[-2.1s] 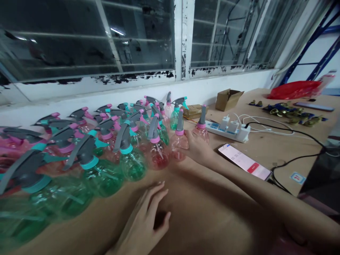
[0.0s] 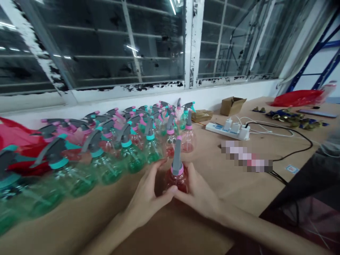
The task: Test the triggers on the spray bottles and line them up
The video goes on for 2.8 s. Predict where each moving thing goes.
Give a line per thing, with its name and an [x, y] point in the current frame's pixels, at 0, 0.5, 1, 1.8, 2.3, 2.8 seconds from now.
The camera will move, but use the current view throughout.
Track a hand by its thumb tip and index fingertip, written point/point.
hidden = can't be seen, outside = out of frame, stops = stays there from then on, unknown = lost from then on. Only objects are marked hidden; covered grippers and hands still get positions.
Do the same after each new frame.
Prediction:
pink spray bottle with grey trigger head: [177, 177] [107, 224] [72, 236] [78, 230] stops
left hand: [172, 186]/[167, 161] [107, 205]/[108, 179] [74, 214]/[86, 202] [77, 218]/[85, 203] unknown
right hand: [171, 192]/[177, 172] outside/[101, 222] outside/[107, 200] [132, 219]/[129, 194] stops

